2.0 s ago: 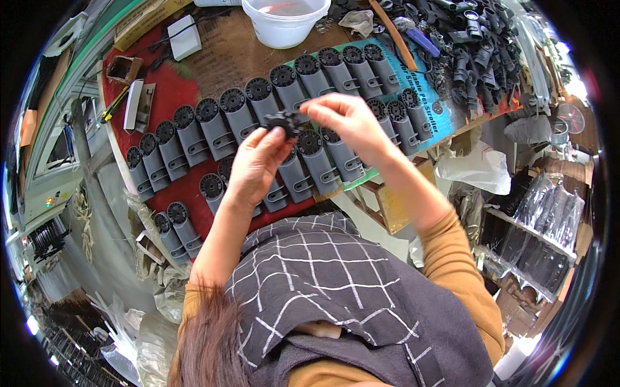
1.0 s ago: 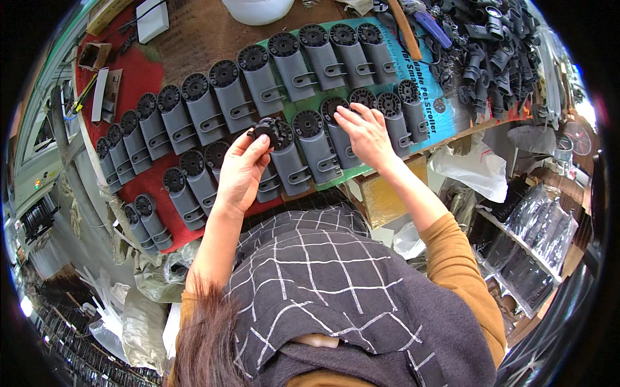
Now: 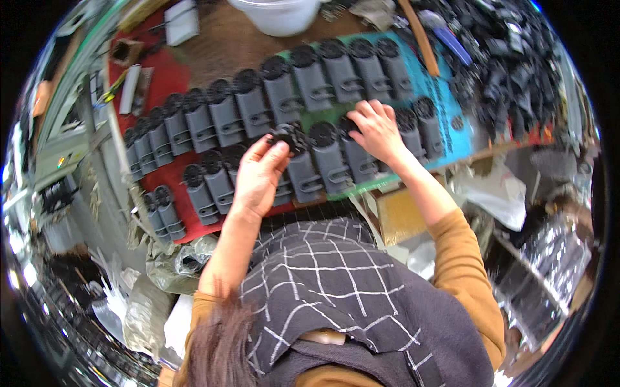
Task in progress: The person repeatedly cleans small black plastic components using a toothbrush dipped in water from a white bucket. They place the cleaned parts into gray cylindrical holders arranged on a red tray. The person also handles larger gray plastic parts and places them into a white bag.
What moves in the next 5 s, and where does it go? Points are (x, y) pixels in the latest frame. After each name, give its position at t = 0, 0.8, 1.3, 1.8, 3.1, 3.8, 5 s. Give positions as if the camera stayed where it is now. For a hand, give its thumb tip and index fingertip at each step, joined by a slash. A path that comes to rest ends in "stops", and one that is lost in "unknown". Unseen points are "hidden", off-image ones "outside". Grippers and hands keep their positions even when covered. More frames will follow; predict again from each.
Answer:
black plastic gear disc: (283, 139) (159, 125) (200, 126) (260, 141) (148, 165) (163, 162) (278, 135)
black plastic gear disc: hidden hidden (211, 115) (321, 145) (117, 58) (179, 141) hidden
left hand: (279, 147)/(280, 139) (161, 131)/(161, 126) (197, 130)/(200, 125) (257, 143)/(263, 138) (148, 168)/(149, 153) (159, 164)/(167, 149) (278, 142)/(278, 132)
right hand: (356, 133)/(354, 118) (123, 55)/(128, 44) (213, 112)/(216, 118) (332, 146)/(326, 149) (122, 58)/(126, 60) (182, 134)/(185, 140) (347, 144)/(349, 132)

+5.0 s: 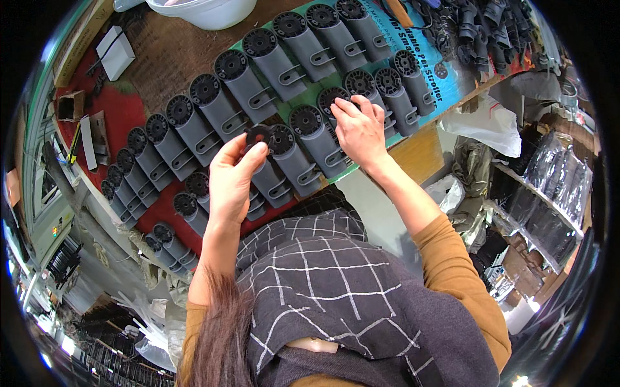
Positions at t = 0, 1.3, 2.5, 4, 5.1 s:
small closed white box: (115, 52) (115, 52) (112, 53) (129, 34) (103, 46)
left hand: (262, 147)/(258, 135) (237, 149)/(232, 129) (56, 117)/(61, 119) (150, 80)/(141, 67) (105, 109)/(100, 106)
right hand: (334, 122)/(332, 109) (377, 103)/(365, 86) (121, 79)/(129, 40) (131, 56)/(138, 16) (133, 76)/(129, 71)

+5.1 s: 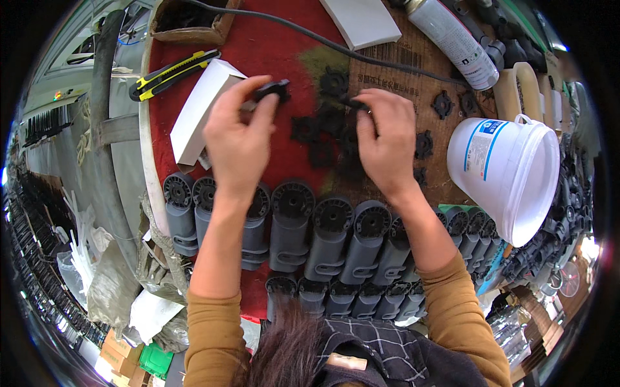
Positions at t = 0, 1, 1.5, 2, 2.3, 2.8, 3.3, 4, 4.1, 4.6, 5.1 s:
stack of black plastic gear discs: (272, 93) (343, 222) (378, 336) (402, 347) (400, 344) (396, 338) (385, 310) (397, 303) (400, 314) (395, 351) (394, 356)
pink toothbrush: (512, 182) (512, 182) (512, 182) (512, 182) (512, 182) (512, 182) (494, 148) (472, 322) (444, 337) (428, 360) (412, 365)
left hand: (276, 97)/(268, 78) (326, 215)/(333, 195) (382, 312)/(389, 313) (407, 338)/(416, 328) (403, 332)/(408, 321) (396, 342)/(402, 316) (381, 319)/(378, 305) (393, 314)/(389, 295) (400, 323)/(397, 307) (402, 350)/(399, 348) (399, 354)/(394, 358)
right hand: (358, 112)/(357, 98) (358, 234)/(371, 220) (382, 341)/(398, 343) (402, 345)/(428, 346) (390, 342)/(416, 344) (400, 338)/(410, 339) (494, 131)/(491, 142) (475, 327)/(486, 312) (442, 345)/(449, 340) (424, 355)/(435, 365) (418, 354)/(424, 371)

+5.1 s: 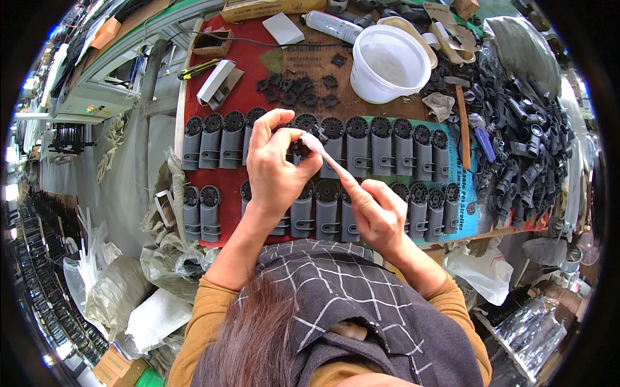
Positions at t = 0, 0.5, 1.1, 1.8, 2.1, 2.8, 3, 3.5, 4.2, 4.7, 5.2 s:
stack of black plastic gear discs: (305, 143) (298, 134) (309, 135) (305, 141) (306, 144) (302, 138) (322, 152) (374, 207) (349, 208) (342, 204) (358, 202)
pink toothbrush: (331, 161) (360, 136) (345, 139) (352, 119) (339, 150) (400, 66) (394, 75) stops
left hand: (314, 150)/(301, 137) (294, 131)/(299, 130) (293, 128)/(312, 137) (294, 136)/(306, 146) (293, 137)/(303, 153) (290, 139)/(297, 140) (314, 154)/(321, 153) (368, 206)/(370, 199) (347, 206)/(347, 204) (339, 201)/(340, 199) (356, 203)/(356, 198)
right hand: (360, 194)/(349, 170) (372, 180)/(370, 155) (362, 175)/(360, 150) (355, 159)/(354, 137) (353, 181)/(353, 156) (409, 87)/(411, 77) (372, 131)/(376, 120) (387, 215)/(384, 210) (420, 199)/(420, 199) (414, 204)/(418, 199) (408, 202)/(414, 193)

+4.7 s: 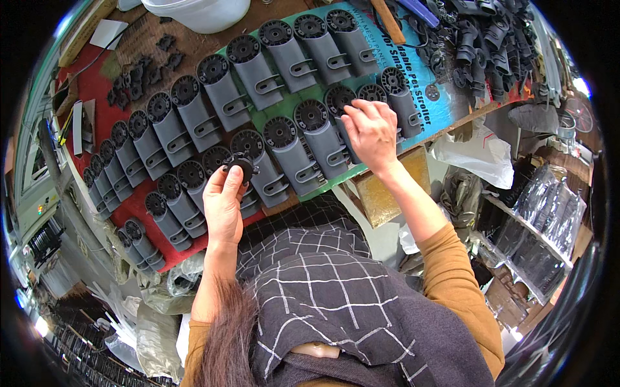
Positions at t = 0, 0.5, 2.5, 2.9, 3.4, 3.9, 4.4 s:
stack of black plastic gear discs: (239, 169) (254, 159) hidden hidden hidden hidden hidden
beige rag: outside outside outside outside outside outside (425, 80)
left hand: (232, 169)/(234, 165) (251, 162)/(251, 154) (322, 123)/(317, 108) (292, 125)/(288, 114) (285, 128)/(288, 115) (247, 151)/(247, 141) (413, 71)/(410, 73)
right hand: (345, 118)/(349, 109) (336, 120)/(340, 103) (378, 112)/(374, 111) (396, 89)/(398, 82) (395, 100)/(384, 84) outside (408, 93)/(388, 90)

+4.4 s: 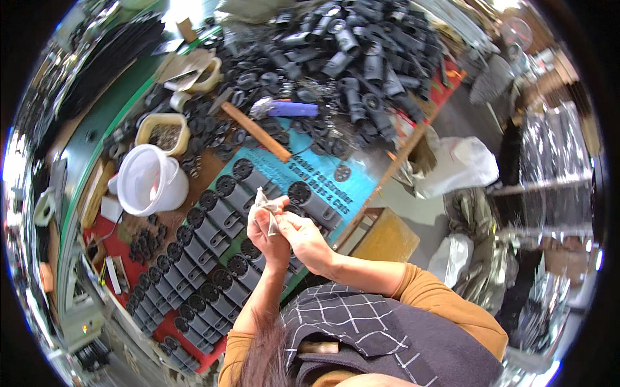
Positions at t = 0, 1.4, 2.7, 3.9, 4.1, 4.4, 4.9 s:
beige rag: (266, 211) (404, 198) (443, 150) hidden hidden hidden hidden
white woven bag: (455, 166) (455, 166) (455, 166) (453, 167) (454, 170) (457, 186) (460, 169)
left hand: (260, 208)/(274, 200) (383, 184)/(384, 196) (429, 145)/(428, 143) (460, 161)/(446, 161) (454, 163)/(445, 163) (453, 176)/(445, 177) (409, 243)/(402, 256)
right hand: (276, 217)/(264, 222) (397, 210)/(384, 200) (442, 148)/(436, 153) (475, 193)/(472, 203) (476, 203)/(473, 213) (466, 213)/(464, 223) (435, 140)/(430, 142)

